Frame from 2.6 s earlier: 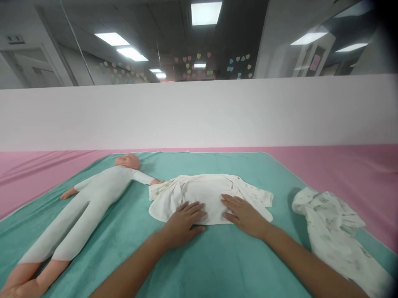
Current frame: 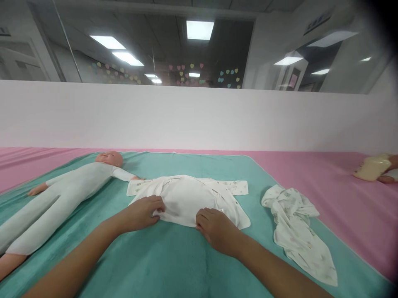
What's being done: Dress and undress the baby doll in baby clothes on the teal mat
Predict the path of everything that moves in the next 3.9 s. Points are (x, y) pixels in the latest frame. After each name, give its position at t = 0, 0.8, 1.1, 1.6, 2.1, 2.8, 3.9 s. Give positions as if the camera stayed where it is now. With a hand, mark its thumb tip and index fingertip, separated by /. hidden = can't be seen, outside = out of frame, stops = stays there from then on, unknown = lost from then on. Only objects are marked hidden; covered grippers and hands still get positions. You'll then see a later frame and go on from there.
white patterned baby shirt: (188, 199) (189, 207) stops
left hand: (157, 216)/(164, 214) (163, 203)/(163, 213) (131, 191)/(138, 182) (129, 184)/(130, 182) (156, 196)/(148, 197) (136, 196)/(146, 185) (180, 194)/(178, 187)
right hand: (200, 226)/(202, 230) (207, 227)/(210, 234) (200, 226)/(194, 214) (162, 266)/(154, 236) (172, 226)/(170, 209) (182, 193)/(187, 185) (198, 193)/(201, 185)

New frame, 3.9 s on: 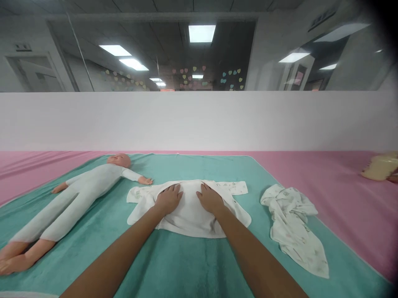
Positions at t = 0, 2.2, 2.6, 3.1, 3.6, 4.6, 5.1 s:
baby doll with white cloth body: (88, 186) (191, 198) (203, 201) (195, 203) (211, 201) (181, 202) (189, 201)
white patterned baby shirt: (190, 206) (157, 211) (157, 211) (166, 213) (172, 209) (216, 212) (216, 212)
left hand: (182, 193)/(181, 186) (182, 197)/(178, 185) (195, 205)/(191, 196) (159, 190)/(159, 190) (153, 186)/(151, 191) (147, 191)/(156, 190) (198, 201)/(202, 188)
right hand: (198, 192)/(202, 185) (210, 188)/(203, 188) (217, 191)/(208, 192) (208, 195)/(206, 192) (221, 193)/(222, 190) (191, 193)/(190, 192) (201, 193)/(200, 198)

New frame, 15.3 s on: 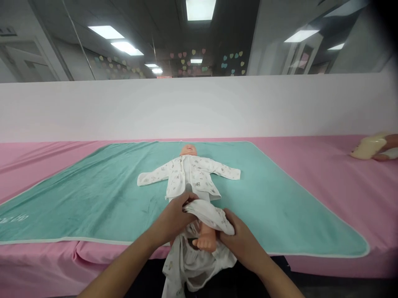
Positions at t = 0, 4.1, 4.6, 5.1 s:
white patterned baby pants: (198, 247) (204, 227) (202, 234) (194, 231)
left hand: (196, 213)/(201, 205) (189, 210)/(190, 216) (189, 212)/(189, 212) (179, 198)/(183, 197)

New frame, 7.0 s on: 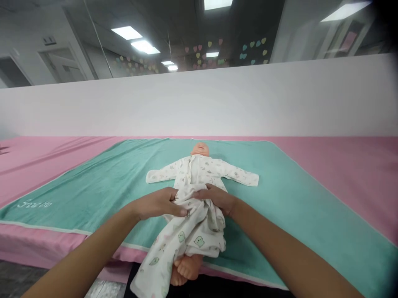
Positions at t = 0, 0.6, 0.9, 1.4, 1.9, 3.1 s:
white patterned baby pants: (188, 232) (191, 233) (193, 236) (196, 238) (189, 231) (181, 263)
left hand: (188, 205)/(188, 206) (188, 214)/(187, 214) (188, 182)/(193, 193) (184, 200)/(189, 199) (177, 206)/(181, 201) (163, 268)/(162, 252)
right hand: (194, 195)/(187, 195) (193, 216)/(182, 210) (196, 231)/(180, 218) (194, 251)/(180, 231) (189, 247)/(180, 229) (172, 253)/(178, 239)

